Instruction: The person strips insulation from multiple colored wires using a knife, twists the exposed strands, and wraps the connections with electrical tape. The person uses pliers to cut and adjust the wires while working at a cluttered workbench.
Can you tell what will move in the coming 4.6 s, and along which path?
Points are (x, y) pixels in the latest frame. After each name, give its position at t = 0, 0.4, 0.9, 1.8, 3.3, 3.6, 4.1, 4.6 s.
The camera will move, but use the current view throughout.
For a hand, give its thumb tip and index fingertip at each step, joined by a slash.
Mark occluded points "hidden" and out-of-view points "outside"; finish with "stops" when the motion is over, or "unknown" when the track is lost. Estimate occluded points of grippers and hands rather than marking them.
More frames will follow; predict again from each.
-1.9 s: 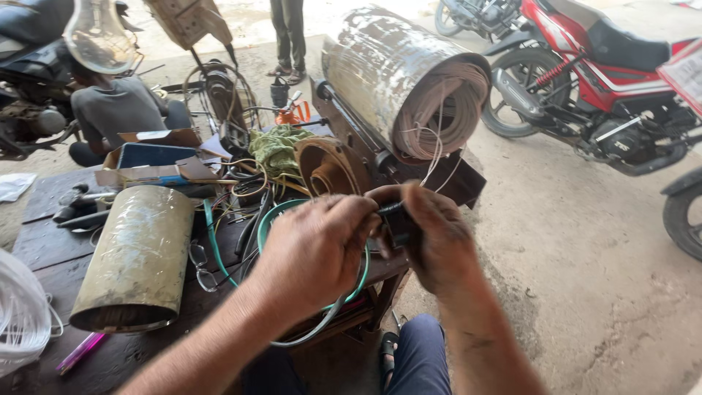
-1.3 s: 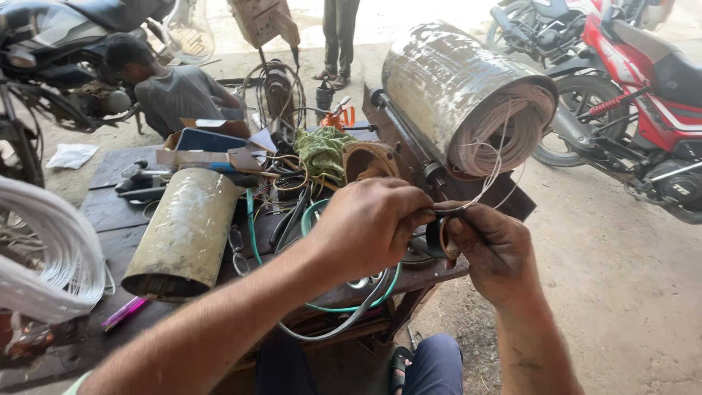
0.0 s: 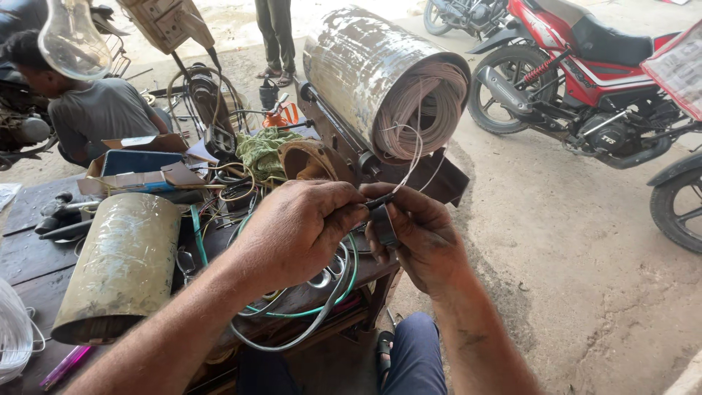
black electrical tape roll: (383, 225) (386, 221) (379, 206) (380, 223) (375, 222) (383, 224) (387, 193) (377, 209)
green cable with spliced colored wires: (366, 205) (360, 199) (351, 202) (367, 204) (365, 198) (367, 193) (369, 208) (362, 209)
left hand: (355, 214)/(355, 206) (345, 207)/(350, 187) (336, 222)/(343, 192) (364, 209)/(357, 207) (361, 200)/(358, 197) (355, 195)/(356, 183) (352, 226)/(356, 200) (359, 214)/(358, 199)
right hand: (392, 208)/(369, 191) (399, 205)/(382, 199) (402, 204)/(378, 208) (394, 208)/(366, 189) (385, 206)/(366, 181) (393, 207)/(377, 193) (406, 204)/(385, 203) (375, 231)/(376, 223)

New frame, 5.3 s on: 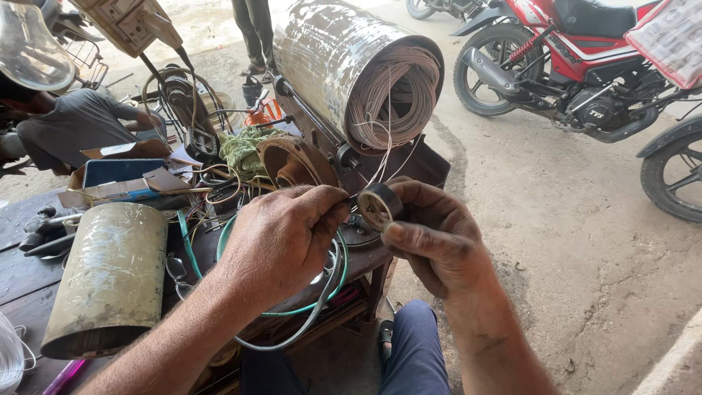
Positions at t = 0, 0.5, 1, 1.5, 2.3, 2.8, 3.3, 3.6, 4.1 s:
black electrical tape roll: (378, 206) (352, 177) (365, 210) (370, 219) (371, 214) (365, 199) (374, 207) (369, 216) (361, 160)
green cable with spliced colored wires: (350, 202) (359, 207) (346, 193) (351, 201) (352, 206) (350, 189) (348, 194) (322, 244) (343, 202)
left hand: (342, 214)/(342, 199) (349, 226)/(347, 202) (339, 203)/(339, 206) (344, 206)/(343, 219) (347, 225)/(342, 212) (348, 218)/(350, 188) (348, 205)/(343, 206) (349, 203)/(361, 165) (347, 211)/(345, 162)
right hand: (398, 235)/(386, 202) (346, 182)/(362, 164) (378, 204)/(382, 187) (388, 220)/(391, 187) (404, 219)/(404, 173) (391, 207)/(371, 161) (367, 225)/(390, 196) (366, 240)/(379, 217) (376, 181)/(384, 149)

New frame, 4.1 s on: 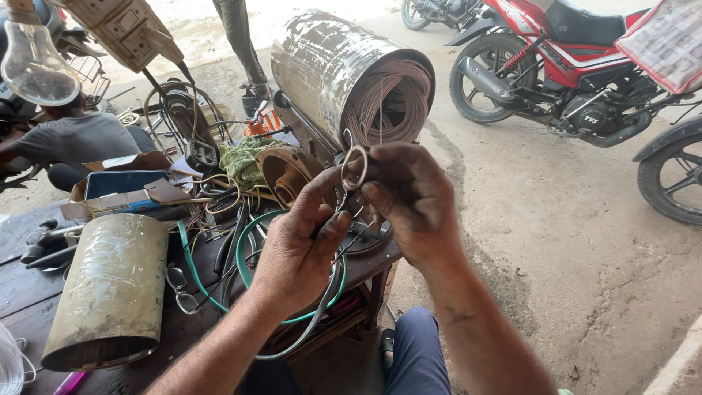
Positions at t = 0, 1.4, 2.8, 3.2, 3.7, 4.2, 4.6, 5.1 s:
black electrical tape roll: (358, 169) (353, 225) (322, 193) (321, 188) (322, 183) (336, 202) (323, 190) (326, 201)
green cable with spliced colored wires: (340, 211) (339, 205) (323, 222) (332, 220) (331, 227) (303, 227) (292, 214) (303, 200)
left hand: (344, 219)/(342, 171) (334, 216)/(339, 206) (335, 221)/(335, 213) (331, 216)/(331, 207) (327, 208)/(330, 207) (328, 176)/(313, 210) (329, 167)/(312, 197) (318, 177)/(319, 174)
right hand: (372, 189)/(380, 158) (368, 217)/(351, 210) (340, 211)/(331, 194) (357, 195)/(354, 165) (360, 199)/(364, 190) (355, 189)/(340, 173) (334, 192)/(332, 160) (337, 190)/(322, 173)

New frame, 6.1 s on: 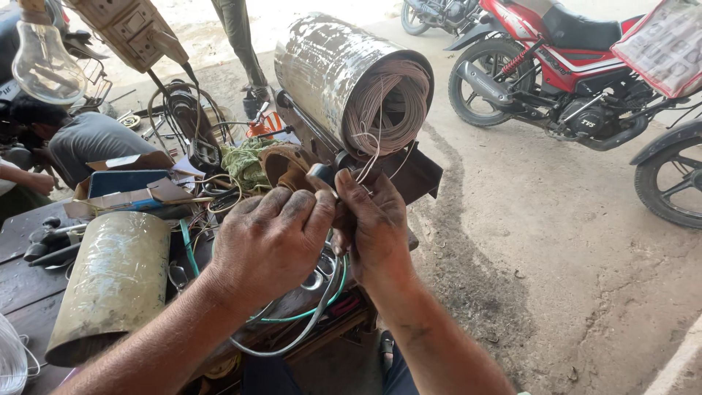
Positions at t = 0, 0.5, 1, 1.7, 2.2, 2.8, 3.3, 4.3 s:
black electrical tape roll: (324, 179) (362, 207) (334, 165) (336, 191) (350, 204) (337, 209) (331, 168) (337, 231)
green cable with spliced colored wires: (332, 208) (328, 202) (324, 203) (292, 216) (298, 218) (291, 212) (278, 206) (292, 230)
left hand: (313, 225)/(322, 191) (310, 215)/(318, 189) (312, 209)/(317, 185) (347, 255)/(350, 225) (342, 209)/(341, 181) (338, 202)/(348, 217) (315, 212)/(297, 166) (335, 224)/(347, 227)
right hand: (348, 178)/(343, 183) (352, 241)/(356, 214) (341, 182)/(342, 161) (336, 173)/(353, 157) (345, 181)/(354, 168) (345, 185)/(346, 176) (346, 186)/(350, 166) (351, 206)/(344, 199)

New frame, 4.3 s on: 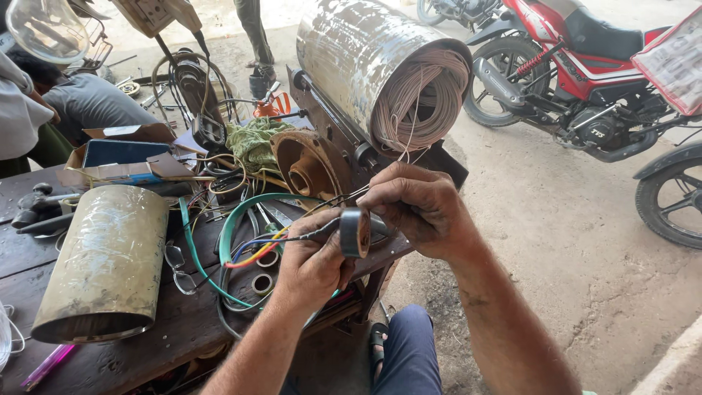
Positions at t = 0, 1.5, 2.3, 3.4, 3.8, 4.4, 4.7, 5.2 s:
black electrical tape roll: (354, 233) (352, 255) (345, 206) (352, 221) (339, 218) (360, 271) (347, 257) (333, 227)
green cable with spliced colored wires: (307, 228) (302, 239) (294, 229) (294, 238) (292, 238) (299, 250) (297, 247) (288, 241)
left hand: (354, 225)/(364, 228) (349, 246)/(365, 254) (334, 248)/(334, 194) (334, 234)/(353, 241) (334, 252)/(328, 195) (349, 266)/(354, 242) (335, 255)/(361, 258) (337, 279)/(317, 199)
right hand: (373, 207)/(366, 199) (370, 219)/(360, 210) (346, 212)/(365, 214) (359, 232)/(360, 212) (345, 229)/(368, 224) (354, 243)/(347, 224) (359, 252)/(355, 225) (343, 232)/(361, 229)

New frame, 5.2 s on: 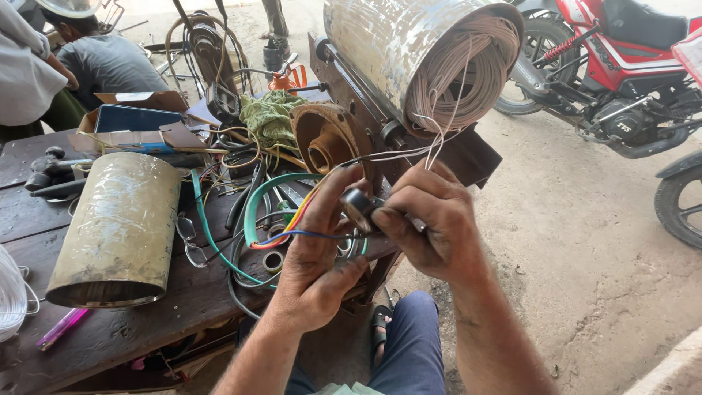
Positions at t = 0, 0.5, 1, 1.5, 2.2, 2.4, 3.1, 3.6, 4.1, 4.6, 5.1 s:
black electrical tape roll: (360, 211) (367, 258) (372, 246) (382, 203) (358, 279) (362, 250) (360, 268) (357, 269) (370, 232) (378, 283) (364, 226)
green cable with spliced colored wires: (310, 223) (319, 239) (318, 235) (319, 237) (315, 243) (313, 242) (314, 247) (316, 248) (327, 247) (327, 252) (320, 241)
left hand: (361, 265)/(345, 181) (363, 253)/(366, 225) (355, 240)/(379, 254) (346, 261)/(368, 204) (355, 270)/(372, 280) (349, 252)/(374, 275) (350, 260)/(358, 236) (346, 266)/(365, 264) (380, 283)/(372, 199) (366, 274)/(371, 258) (353, 245)/(356, 211)
right hand: (369, 217)/(387, 214) (378, 250)/(370, 223) (375, 247)/(379, 219) (364, 228)/(386, 222) (375, 253)/(369, 231) (367, 256)/(375, 228) (370, 261)/(371, 232) (366, 265)/(372, 238) (362, 250)/(380, 235) (380, 267)/(374, 243) (363, 255)/(380, 232)

